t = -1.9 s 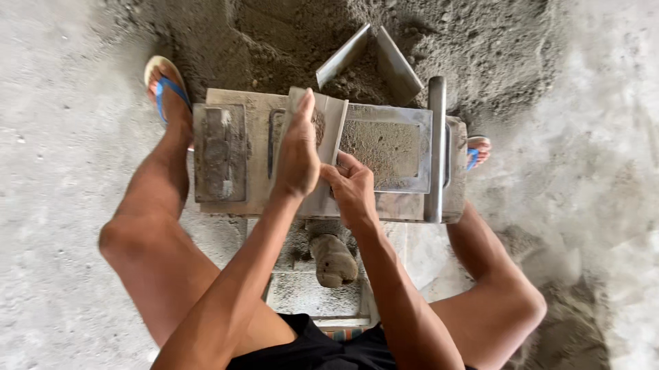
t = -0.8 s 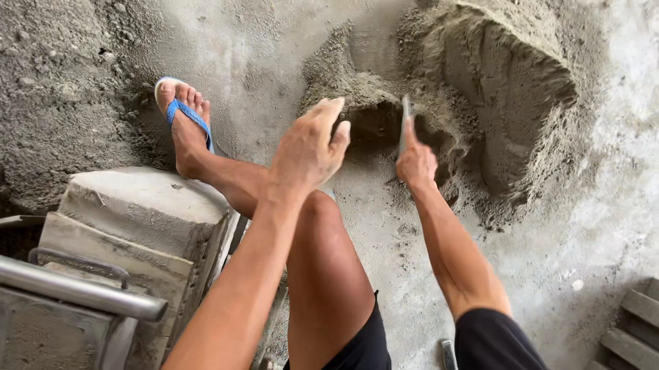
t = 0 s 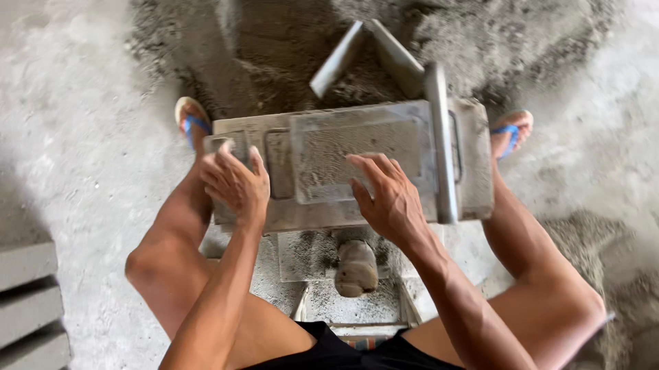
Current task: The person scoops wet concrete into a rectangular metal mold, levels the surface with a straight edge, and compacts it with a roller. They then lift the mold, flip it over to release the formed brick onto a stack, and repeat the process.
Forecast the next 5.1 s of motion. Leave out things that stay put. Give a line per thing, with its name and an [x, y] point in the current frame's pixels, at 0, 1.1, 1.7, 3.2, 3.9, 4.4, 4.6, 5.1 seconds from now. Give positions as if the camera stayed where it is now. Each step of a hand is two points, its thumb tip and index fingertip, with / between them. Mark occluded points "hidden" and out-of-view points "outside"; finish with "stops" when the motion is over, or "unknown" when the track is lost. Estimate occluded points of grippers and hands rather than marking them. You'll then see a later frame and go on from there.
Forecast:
metal press lid with handle: [227, 159] [364, 160] [362, 155] [350, 166] [342, 165] [344, 167] [364, 162] [361, 159]
steel pipe roller: [441, 144] [443, 140] [446, 147] [392, 166] [373, 204] [380, 180] [377, 210] [449, 201]
left hand: [259, 156]/[237, 151] [391, 183]/[374, 148] [393, 178]/[378, 145] [343, 200]/[328, 138] [340, 200]/[328, 140] [346, 202]/[328, 141] [345, 198]/[330, 139] [320, 145]/[297, 125]
right hand: [358, 186]/[353, 165] [467, 170]/[465, 171] [468, 178]/[468, 165] [363, 177]/[365, 199] [353, 176]/[362, 201] [367, 178]/[371, 196] [357, 186]/[361, 207] [438, 177]/[428, 201]

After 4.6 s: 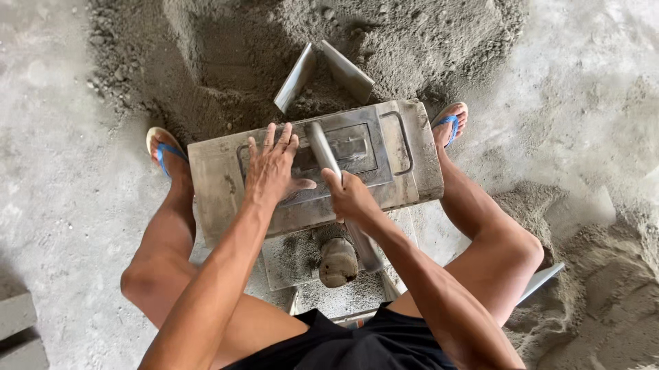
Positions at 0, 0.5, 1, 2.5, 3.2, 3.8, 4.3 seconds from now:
rectangular metal mold with handles: [327, 161] [327, 161] [326, 160] [353, 275] [341, 247] [336, 233] [336, 233]
metal press lid with handle: [327, 156] [325, 154] [325, 154] [355, 282] [367, 321] [359, 273] [357, 262]
steel pipe roller: [343, 193] [400, 176] [411, 134] [420, 152] stops
left hand: [315, 188]/[294, 139] [286, 144]/[264, 131] [245, 138]/[246, 150] [276, 253]/[278, 267] [283, 231]/[283, 237] [378, 303]/[365, 270] [362, 287]/[348, 256]
right hand: [322, 174]/[329, 193] [388, 158]/[384, 179] [413, 139]/[419, 125] [431, 228]/[419, 233] [398, 228]/[397, 237] [404, 287]/[396, 270] [383, 278]/[373, 258]

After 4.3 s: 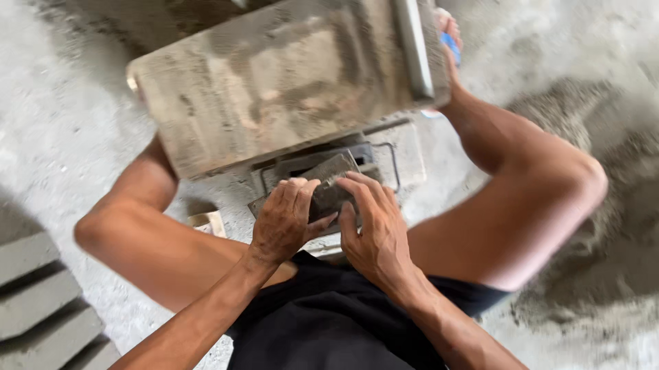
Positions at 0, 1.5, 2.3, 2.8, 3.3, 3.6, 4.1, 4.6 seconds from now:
metal press lid with handle: [327, 190] [177, 105] stops
black rectangular base plate: hidden [332, 201] hidden hidden hidden hidden outside outside
fresh concrete brick: hidden [333, 199] hidden hidden hidden hidden outside outside
left hand: [334, 217]/[314, 183] [255, 183]/[289, 187] unknown
right hand: [345, 205]/[333, 181] [389, 166]/[372, 173] unknown

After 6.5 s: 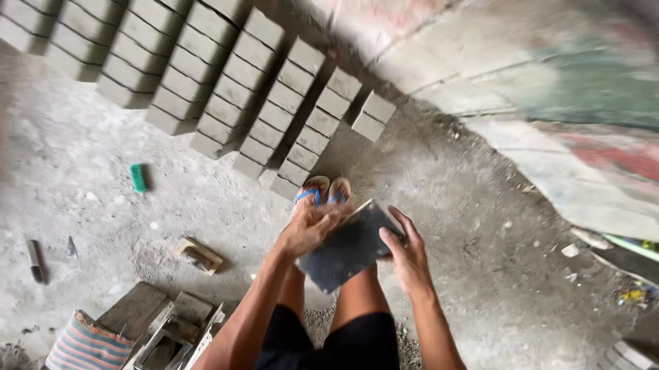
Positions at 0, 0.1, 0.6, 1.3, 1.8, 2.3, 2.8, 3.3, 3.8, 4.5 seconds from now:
black rectangular base plate: [348, 247] [358, 255] [190, 361] outside outside outside outside outside stops
left hand: [339, 215]/[356, 205] [320, 231]/[336, 218] outside outside outside outside outside outside outside [184, 344]/[188, 329]
right hand: [380, 227]/[392, 205] [387, 250]/[397, 226] outside/[191, 340] outside outside outside outside outside outside outside

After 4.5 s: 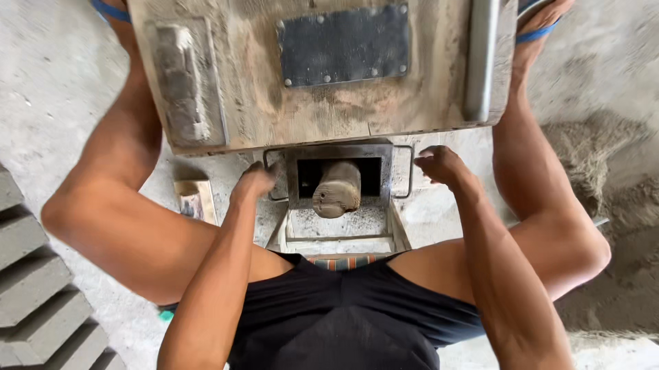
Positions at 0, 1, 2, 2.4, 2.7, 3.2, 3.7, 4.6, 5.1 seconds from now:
rectangular metal mold with handles: [339, 176] [346, 70] [347, 52] stops
left hand: [279, 175]/[268, 179] [200, 62]/[221, 79] outside outside outside outside outside outside outside
right hand: [414, 172]/[417, 167] [495, 20]/[461, 44] outside outside outside outside outside outside outside

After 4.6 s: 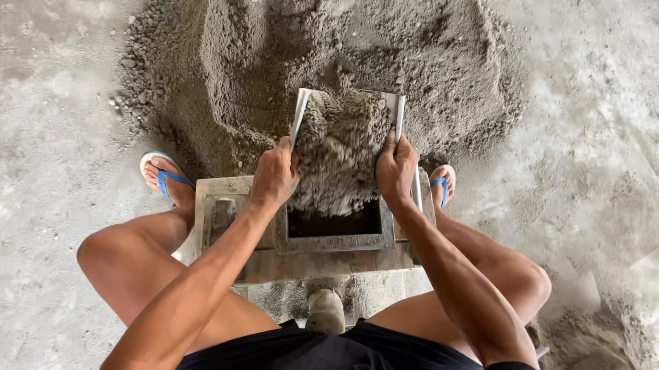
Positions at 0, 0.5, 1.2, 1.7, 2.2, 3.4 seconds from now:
metal scooping plate: [300, 123] [326, 136] [307, 101] [300, 110] [274, 111] [304, 184]
metal scooping plate: [395, 121] [345, 176] [356, 150] [313, 161] [325, 158] [366, 185]
left hand: [294, 159]/[290, 150] [305, 163]/[303, 158] [291, 125]/[290, 110] [288, 122]/[286, 112] [267, 122]/[262, 121] [313, 232]/[299, 218]
right hand: [394, 138]/[385, 156] [381, 196]/[366, 192] [376, 151]/[375, 151] [327, 152]/[332, 157] [332, 152]/[340, 156] [376, 225]/[377, 199]

